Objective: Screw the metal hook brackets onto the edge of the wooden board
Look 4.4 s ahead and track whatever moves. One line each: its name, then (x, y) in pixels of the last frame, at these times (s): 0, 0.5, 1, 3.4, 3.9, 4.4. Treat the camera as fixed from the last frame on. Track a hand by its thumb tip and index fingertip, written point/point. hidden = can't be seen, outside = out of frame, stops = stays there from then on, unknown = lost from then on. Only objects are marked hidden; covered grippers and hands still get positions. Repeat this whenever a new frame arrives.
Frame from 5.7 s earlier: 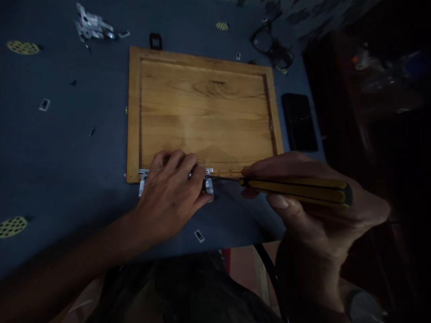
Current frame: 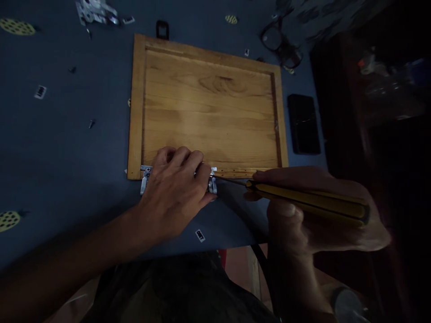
yellow and black screwdriver: (302, 200) (301, 201) (300, 203) hidden hidden (288, 194)

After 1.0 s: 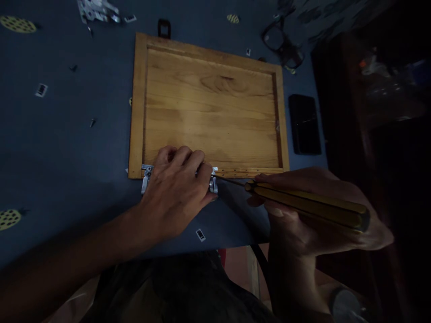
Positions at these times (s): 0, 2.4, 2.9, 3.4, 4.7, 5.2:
yellow and black screwdriver: (302, 203) hidden hidden (290, 195) (320, 193) (311, 187)

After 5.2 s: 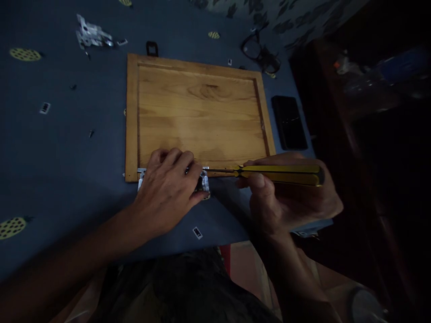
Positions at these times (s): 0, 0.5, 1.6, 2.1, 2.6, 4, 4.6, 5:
yellow and black screwdriver: (280, 174) (268, 168) hidden (270, 169) (268, 174) (284, 174) (269, 184) (268, 178)

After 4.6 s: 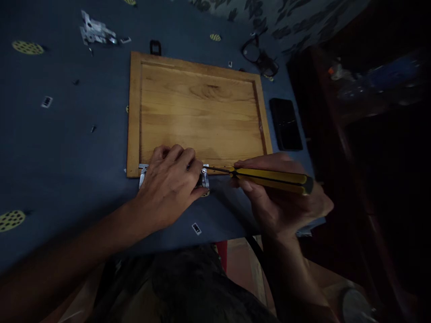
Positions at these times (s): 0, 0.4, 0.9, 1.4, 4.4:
yellow and black screwdriver: (268, 179) (267, 173) (273, 175) (267, 172) (333, 194)
left hand: (202, 181)/(197, 169) (202, 181)/(197, 167) (201, 182)/(197, 168) (202, 182)/(197, 168) (97, 191)/(91, 184)
right hand: (234, 178)/(241, 169) (230, 169)/(245, 169) (239, 170)/(249, 169) (231, 167)/(242, 160) (288, 187)/(318, 173)

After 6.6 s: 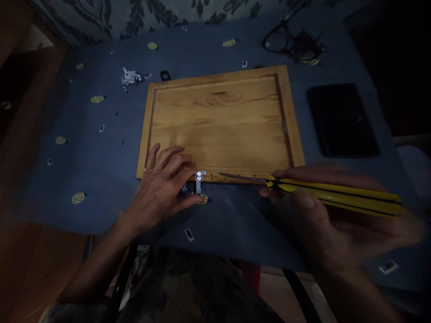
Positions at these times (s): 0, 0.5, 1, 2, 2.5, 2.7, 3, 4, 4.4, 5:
yellow and black screwdriver: (327, 194) (294, 201) (250, 194) (251, 196) (253, 197) (249, 196) (250, 195) (252, 195) (242, 185) (228, 171)
left hand: (202, 194)/(198, 174) (203, 194)/(199, 174) (202, 188)/(197, 176) (198, 182)/(196, 175) (200, 184)/(197, 174) stops
right hand: (279, 184)/(288, 168) (247, 197)/(252, 173) (217, 197)/(222, 181) (224, 198)/(216, 177) (223, 198)/(217, 181) (220, 197)/(215, 182) unknown

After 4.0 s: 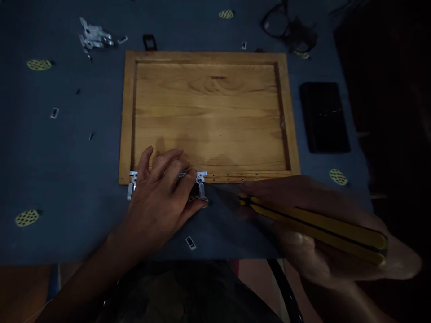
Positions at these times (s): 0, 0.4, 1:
yellow and black screwdriver: (306, 223) (291, 209) (269, 189)

